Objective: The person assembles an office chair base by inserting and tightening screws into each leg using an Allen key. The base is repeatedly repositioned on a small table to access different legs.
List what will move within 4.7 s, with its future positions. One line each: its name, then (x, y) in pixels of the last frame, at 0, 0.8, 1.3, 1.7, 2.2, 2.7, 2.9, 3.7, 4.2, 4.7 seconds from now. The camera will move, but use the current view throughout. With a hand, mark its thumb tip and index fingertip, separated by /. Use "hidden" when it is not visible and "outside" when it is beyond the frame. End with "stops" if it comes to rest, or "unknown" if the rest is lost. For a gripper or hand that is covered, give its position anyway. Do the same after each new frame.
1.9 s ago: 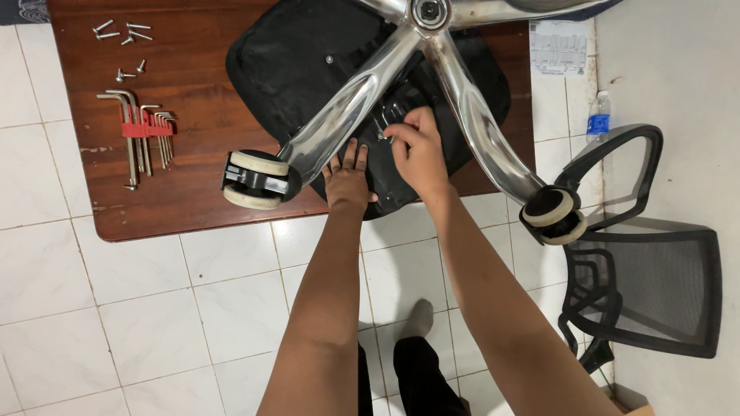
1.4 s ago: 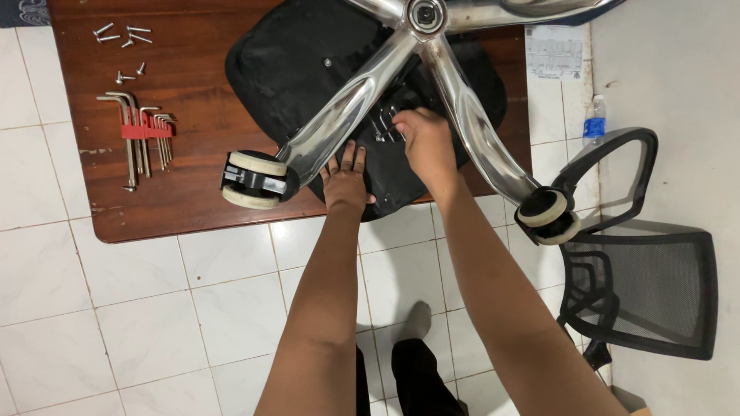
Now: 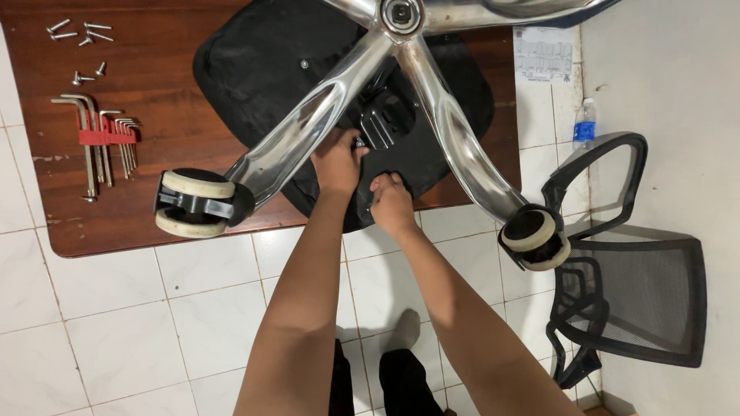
long metal Allen key: hidden hidden hidden hidden (376, 204) (397, 186) (392, 179) (371, 148) (360, 134) (367, 132)
left hand: (366, 149)/(356, 136) (364, 149)/(359, 137) (363, 147)/(360, 139) (364, 148)/(361, 139) (364, 205)/(334, 168) (360, 215)/(335, 175) stops
right hand: (380, 188)/(376, 188) (380, 188)/(374, 187) (378, 186)/(375, 187) (379, 187)/(375, 188) (380, 180)/(375, 182) (397, 191)/(402, 183) (408, 188)/(412, 185) (381, 142)/(385, 143) (365, 121)/(368, 126) (370, 127)/(385, 110)

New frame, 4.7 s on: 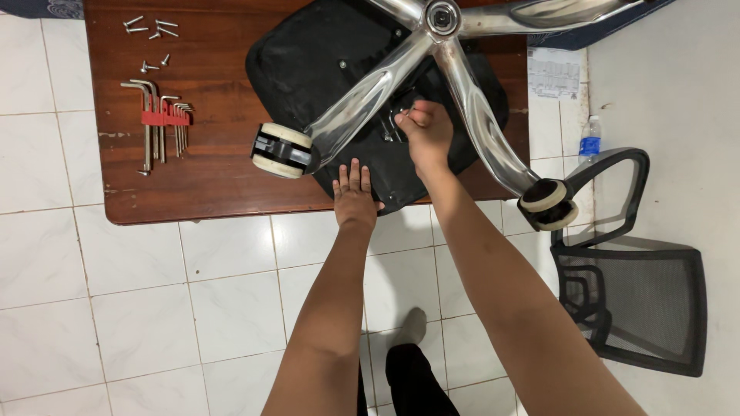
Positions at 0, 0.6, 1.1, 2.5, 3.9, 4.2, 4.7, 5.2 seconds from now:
long metal Allen key: (395, 122) (391, 125) (395, 125) (396, 122) (394, 193) (389, 197) (384, 222) (437, 302)
short silver screw: (387, 139) (388, 139) (390, 140) (389, 139) (381, 140) (375, 143) (374, 149) (341, 201)
left hand: (382, 204)/(363, 166) (381, 205)/(363, 166) (381, 206)/(363, 168) (381, 205)/(361, 166) (366, 164)/(364, 156) (379, 147)/(377, 138) (373, 138)/(376, 138) (326, 179)/(351, 167)
right hand: (399, 117)/(414, 104) (403, 132)/(397, 127) (404, 130)/(400, 126) (413, 126)/(401, 113) (421, 183)/(415, 179) (417, 185)/(412, 180) (410, 215)/(403, 217) (496, 291)/(480, 282)

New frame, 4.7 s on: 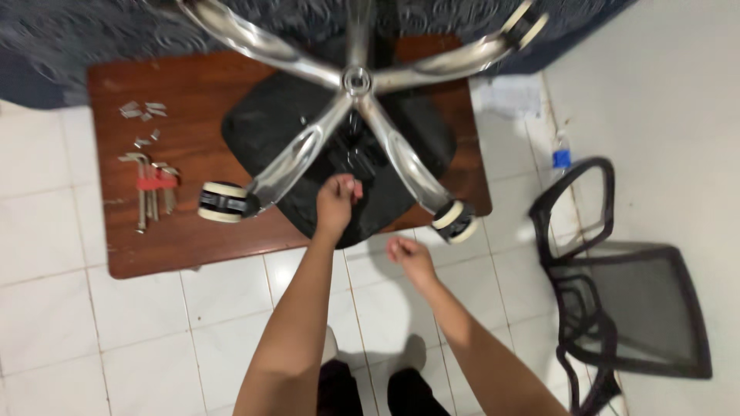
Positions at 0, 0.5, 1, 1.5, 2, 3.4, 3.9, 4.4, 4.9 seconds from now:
long metal Allen key: (370, 253) (372, 304) hidden hidden hidden (152, 207) (139, 197) (35, 222) outside
short silver screw: (350, 188) (274, 223) hidden hidden hidden (132, 175) hidden hidden hidden
left hand: (350, 179)/(353, 179) (265, 209)/(285, 200) unknown
right hand: (393, 245)/(388, 248) (416, 291)/(406, 285) unknown

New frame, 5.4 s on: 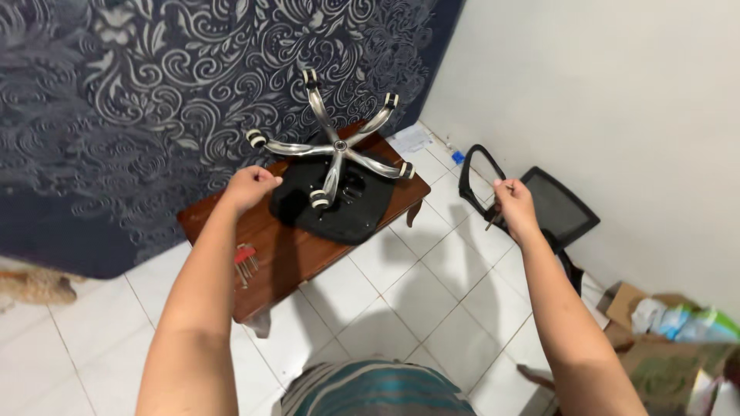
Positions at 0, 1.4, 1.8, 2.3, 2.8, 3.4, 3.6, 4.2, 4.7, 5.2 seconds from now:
office chair seat with chrome five-leg wheeled base: (338, 165) (340, 153) (335, 152) (335, 142) (333, 145) (332, 141) (333, 143) (335, 138) (357, 143) (354, 150)
long metal Allen key: (491, 221) hidden hidden hidden hidden hidden hidden hidden hidden (391, 194)
left hand: (279, 182)/(271, 184) (366, 182)/(350, 183) (413, 164)/(391, 163) (372, 159)/(356, 147) (361, 178)/(338, 174) (376, 172)/(352, 170) (395, 170)/(374, 164) (349, 211)/(333, 213) (327, 184)/(310, 174) (329, 186)/(321, 182)
right hand: (496, 182)/(498, 190) (424, 134)/(419, 133) (410, 125)/(411, 116) (416, 138)/(414, 126) (419, 132)/(420, 121) (423, 122)/(422, 114) (424, 112)/(422, 102) (434, 98)/(439, 88) (384, 208)/(378, 196) (367, 213)/(360, 201)

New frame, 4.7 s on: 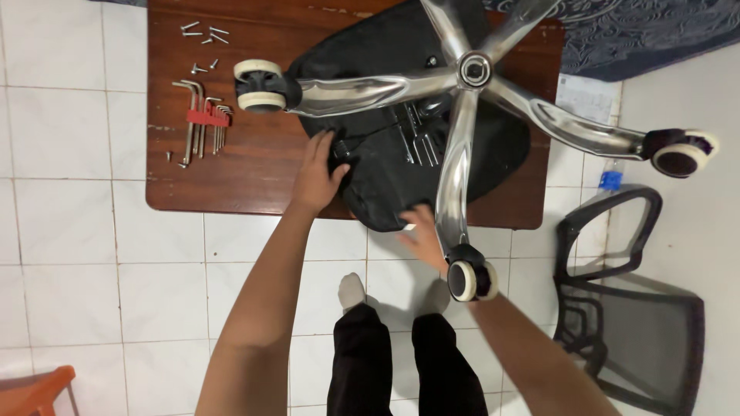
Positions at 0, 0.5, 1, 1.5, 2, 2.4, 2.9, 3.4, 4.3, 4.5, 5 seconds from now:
office chair seat with chrome five-leg wheeled base: (451, 92) (445, 94) (443, 106) (450, 105) (454, 108) (448, 105) (389, 85) (413, 60) (445, 73) (443, 73) (436, 78)
long metal Allen key: hidden (422, 230) (474, 231) (493, 214) (494, 226) (498, 185) (503, 131) (496, 149) (481, 188) (458, 194) (438, 164)
left hand: (343, 166)/(328, 135) (347, 165)/(341, 149) (390, 215)/(377, 198) (372, 204)/(368, 181) (346, 187)/(318, 168) (350, 202)/(322, 196) (388, 225)/(328, 214) (444, 216)/(386, 204) (412, 196)/(400, 179) (392, 188)/(378, 168) (416, 219)/(396, 182)
right hand: (400, 237)/(406, 216) (372, 229)/(377, 206) (436, 243)/(431, 223) (472, 233)/(485, 209) (476, 226)/(505, 199) (481, 210)/(504, 185) (492, 142)/(507, 106) (503, 182)/(500, 178) (485, 203)/(484, 199) (476, 199)/(471, 193) (452, 166)/(455, 167)

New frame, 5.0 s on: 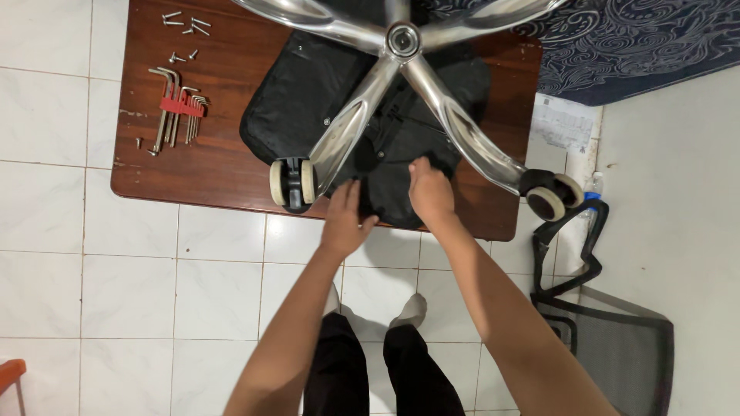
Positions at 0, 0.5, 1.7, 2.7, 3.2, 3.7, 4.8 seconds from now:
long metal Allen key: (399, 164) (394, 152) (384, 150) (386, 152) (382, 156) stops
left hand: (376, 217)/(357, 179) (378, 235)/(365, 190) (374, 238)/(365, 191) (364, 233)/(365, 191) (367, 237)/(366, 193) (366, 236)/(365, 195) (364, 230)/(364, 196)
right hand: (412, 166)/(415, 168) (405, 156)/(410, 159) (396, 152)/(396, 152) (391, 141)/(391, 140) (389, 163)/(380, 150) (393, 155)/(390, 151) (402, 163)/(393, 157)

